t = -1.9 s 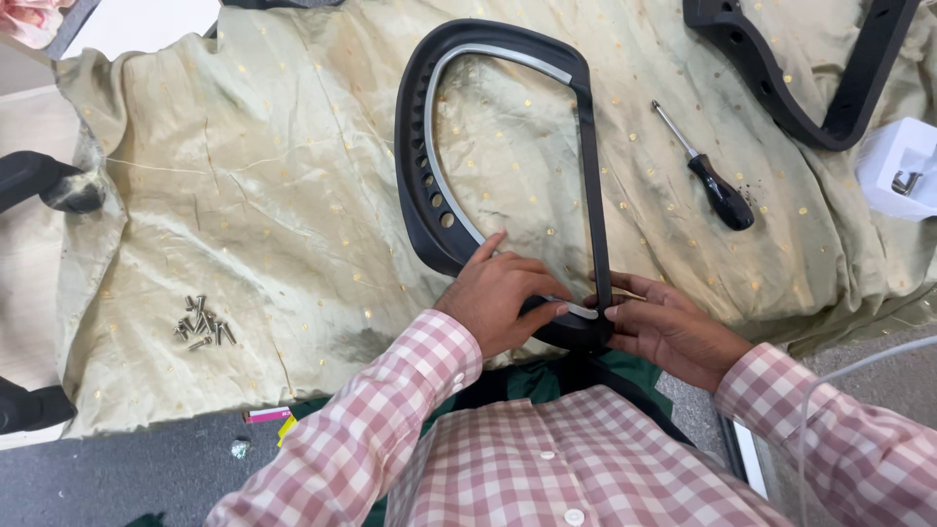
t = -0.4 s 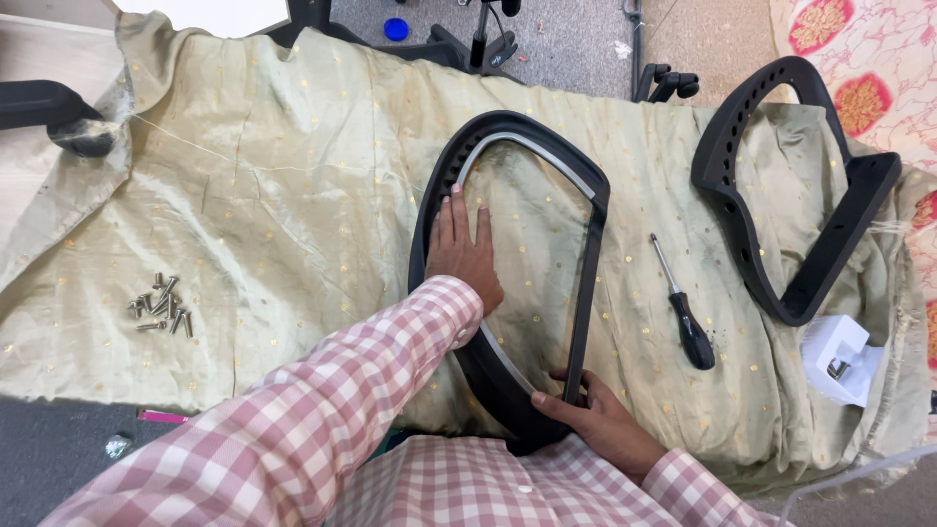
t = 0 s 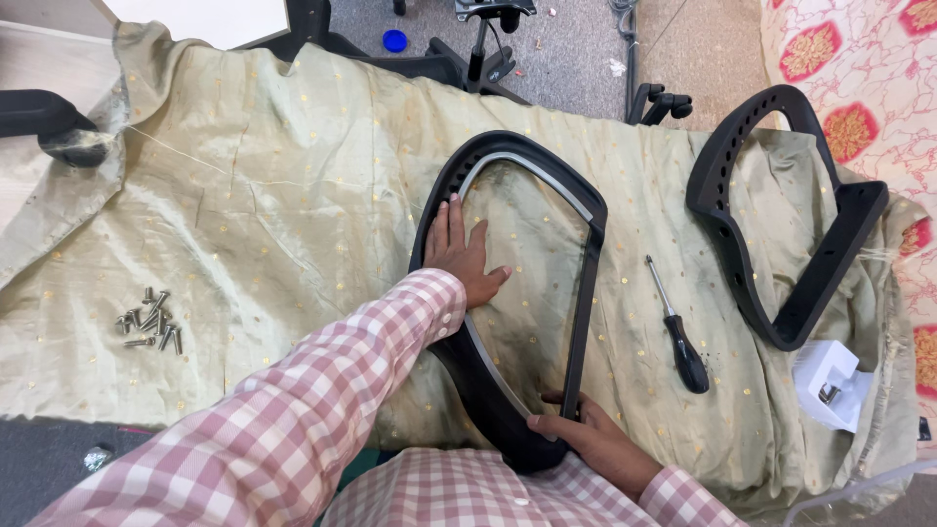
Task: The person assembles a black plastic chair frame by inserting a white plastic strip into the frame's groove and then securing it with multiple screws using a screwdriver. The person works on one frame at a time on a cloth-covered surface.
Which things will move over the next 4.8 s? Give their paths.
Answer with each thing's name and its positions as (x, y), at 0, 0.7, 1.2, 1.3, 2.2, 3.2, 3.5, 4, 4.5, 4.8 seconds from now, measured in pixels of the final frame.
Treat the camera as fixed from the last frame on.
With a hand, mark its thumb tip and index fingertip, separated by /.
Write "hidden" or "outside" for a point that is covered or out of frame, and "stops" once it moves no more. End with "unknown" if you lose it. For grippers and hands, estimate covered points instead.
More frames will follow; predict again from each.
black plastic chair armrest frame: (454, 348) (440, 319) (447, 319) (449, 320) (452, 326) (461, 340) (458, 339) (459, 340) (469, 364) (468, 368)
white plastic strip: (466, 187) (457, 277) (460, 256) (464, 259) (463, 243) (480, 175) (483, 168) (485, 173) (473, 187) (473, 186)
left hand: (504, 271)/(479, 220) (447, 284)/(463, 273) (451, 268)/(473, 211) (456, 255)/(475, 206) (459, 255)/(473, 193) (473, 222)/(468, 179) (474, 228)/(477, 174) (503, 243)/(491, 187) (522, 264)/(499, 224) (530, 269)/(499, 218)
right hand: (536, 418)/(551, 401) (463, 313)/(467, 300) (467, 309)/(470, 301) (463, 309)/(469, 282) (458, 260)/(458, 251) (531, 194)/(515, 158) (531, 185)/(515, 162) (526, 185)/(515, 165) (531, 185)/(511, 160) (532, 189)/(510, 161)

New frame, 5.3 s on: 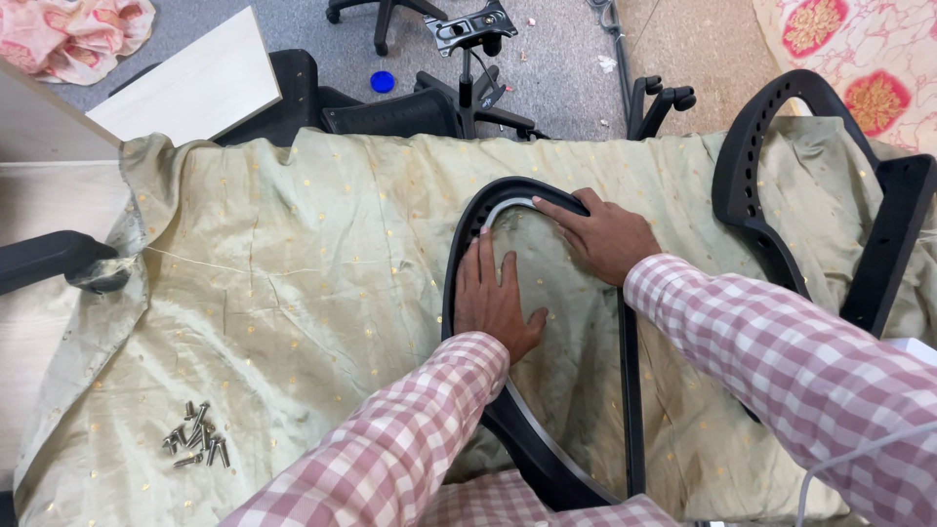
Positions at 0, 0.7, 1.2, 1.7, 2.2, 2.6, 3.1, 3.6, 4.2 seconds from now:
black plastic chair armrest frame: (501, 413) (493, 402) (513, 428) (527, 398) (677, 350) (641, 302) (620, 289) (592, 270) (578, 271)
white plastic strip: (490, 220) (499, 214) (491, 292) (482, 255) hidden hidden hidden hidden hidden
black-handled screwdriver: (751, 413) (751, 413) (751, 413) (751, 413) hidden hidden hidden (737, 370) (597, 367)
left hand: (543, 313)/(505, 253) (562, 298)/(511, 231) (507, 331)/(446, 299) (492, 282)/(455, 266) (378, 296)/(421, 287) (416, 317)/(433, 301) (416, 334)/(428, 315) (413, 323)/(402, 321) (449, 322)/(444, 312)
right hand: (561, 234)/(538, 203) (562, 225)/(572, 146) (637, 400)/(662, 357) (675, 408)/(699, 336) (694, 427)/(698, 417) (680, 385)/(683, 372) (683, 369)/(735, 325) (727, 391)/(747, 360) (607, 382)/(599, 352)

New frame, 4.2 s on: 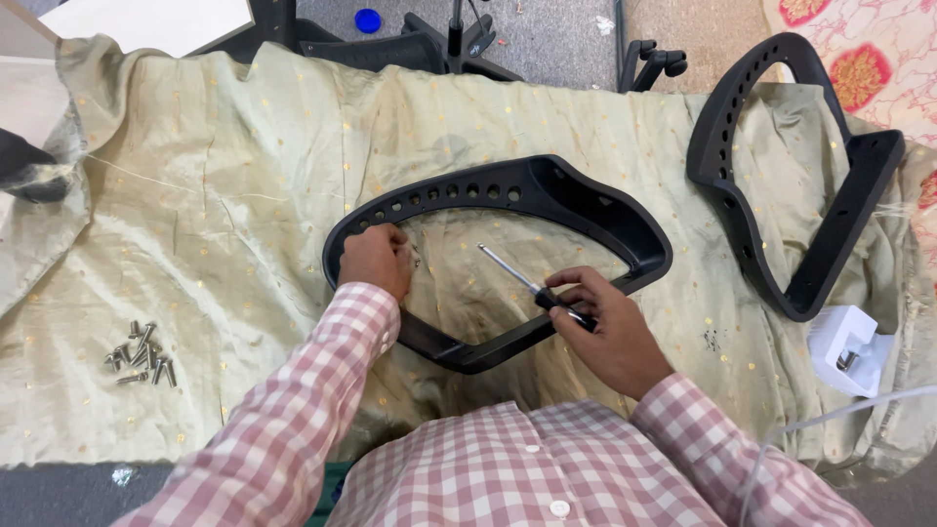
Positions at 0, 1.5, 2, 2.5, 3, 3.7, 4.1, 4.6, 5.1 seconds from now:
black-handled screwdriver: (545, 297) (524, 247) (519, 246) (521, 258) (517, 273) (490, 226) (480, 222) (478, 217) (501, 233)
small screw: (408, 249) (429, 206) (429, 204) (434, 224) (442, 236) (428, 215) (428, 216) (425, 213) (439, 217)
left hand: (408, 248)/(405, 238) (418, 206)/(433, 201) (417, 202)/(431, 200) (427, 220)/(440, 222) (437, 232)/(443, 226) (425, 214)/(422, 220) (425, 215)/(421, 222) (416, 215)/(430, 218) (430, 214)/(443, 219)
right hand: (553, 312)/(549, 285) (538, 268)/(535, 244) (532, 277)/(525, 243) (537, 280)/(528, 250) (526, 293)/(522, 278) (499, 246)/(498, 220) (492, 239)/(490, 218) (491, 235)/(490, 211) (515, 254)/(513, 227)

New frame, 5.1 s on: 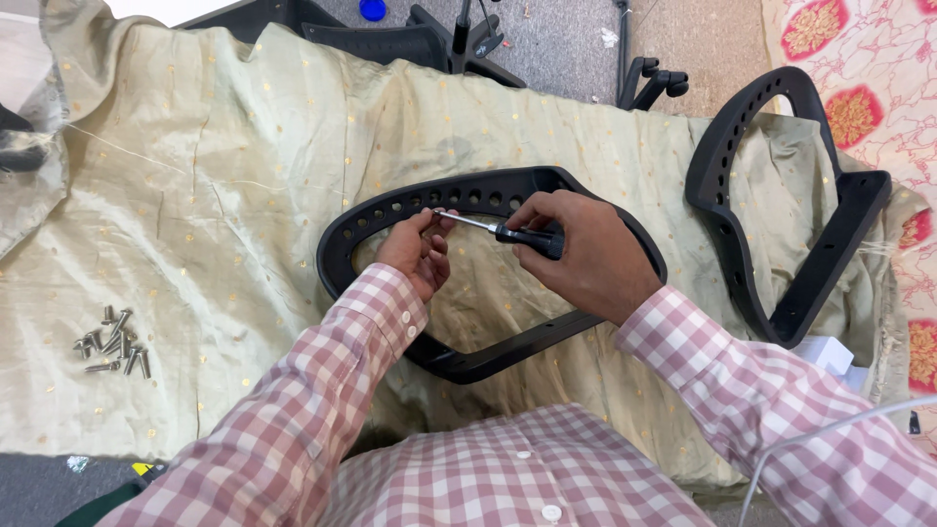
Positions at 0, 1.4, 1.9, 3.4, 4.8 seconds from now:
black plastic chair armrest frame: (524, 184) (524, 184) (524, 184) (524, 184) (460, 185)
black-handled screwdriver: (505, 233) (542, 198) (560, 209) (497, 217) (475, 202)
small screw: (436, 212) (431, 161) (438, 169) (423, 205) hidden
left hand: (427, 209)/(440, 214) (416, 158)/(438, 161) (428, 168)/(430, 175) (405, 196)/(425, 211) (415, 195)/(428, 207)
right hand: (517, 254)/(517, 227) (562, 236)/(561, 200) (581, 244)/(583, 207) (513, 235)/(519, 205) (502, 216)/(502, 175)

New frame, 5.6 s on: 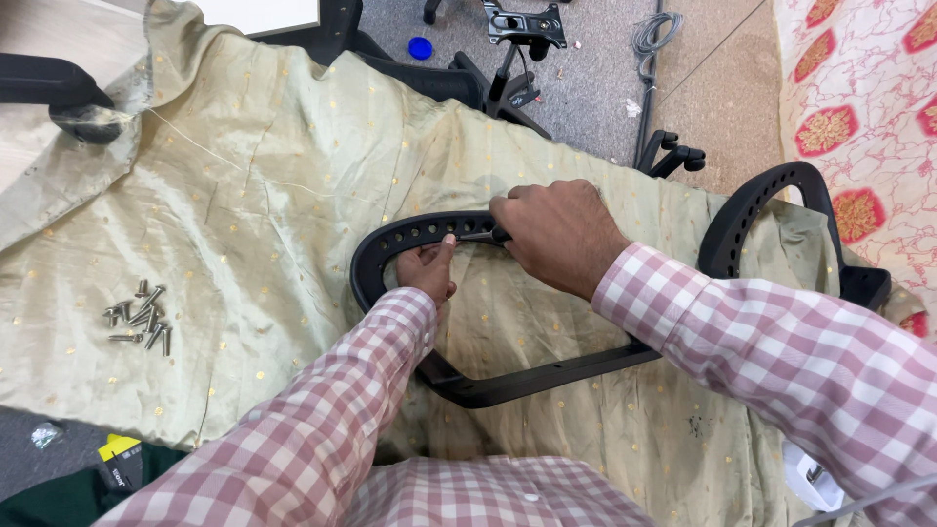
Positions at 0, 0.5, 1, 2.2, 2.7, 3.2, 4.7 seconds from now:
black-handled screwdriver: (496, 234) (493, 237) (501, 242) (480, 232) (480, 231) (475, 225) (484, 227)
right hand: (511, 237)/(517, 217) (510, 249)/(517, 212) (504, 250)/(538, 244) (486, 243)/(521, 226) (506, 226)/(516, 223) (511, 222)/(520, 221) (501, 228)/(501, 214)

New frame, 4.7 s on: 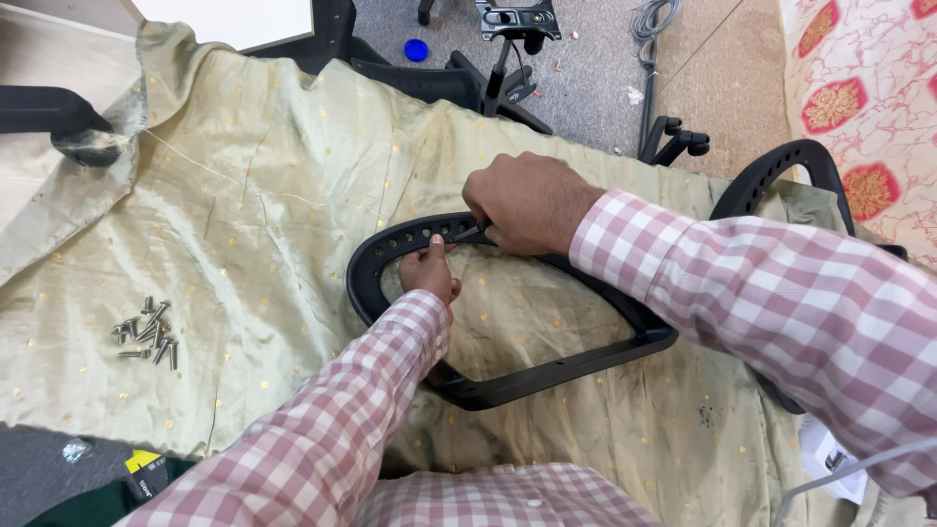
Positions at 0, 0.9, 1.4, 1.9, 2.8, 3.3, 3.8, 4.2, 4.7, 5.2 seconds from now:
black plastic chair armrest frame: (468, 224) (565, 233) stops
black-handled screwdriver: (482, 230) (576, 363) (580, 371) (563, 384) (588, 389) (603, 404) (592, 408) (610, 395) (619, 304) (597, 275)
small screw: hidden hidden hidden (490, 304) (515, 307) (512, 325) (511, 329) (544, 325) (534, 247) (522, 239)
left hand: (435, 235)/(446, 248) (456, 281)/(451, 262) (445, 277)/(450, 263) (493, 296)/(481, 281) (519, 296)/(509, 302) (516, 312)/(503, 314) (509, 309)/(510, 333) (556, 320)/(560, 349) (512, 240)/(519, 246) (514, 236)/(525, 246)
right hand: (499, 229)/(497, 216) (578, 379)/(579, 356) (585, 386)/(582, 366) (562, 400)/(560, 381) (590, 413)/(583, 383) (603, 424)/(607, 390) (589, 427)/(608, 417) (608, 415)/(620, 405) (627, 327)/(630, 303) (607, 294)/(612, 272)

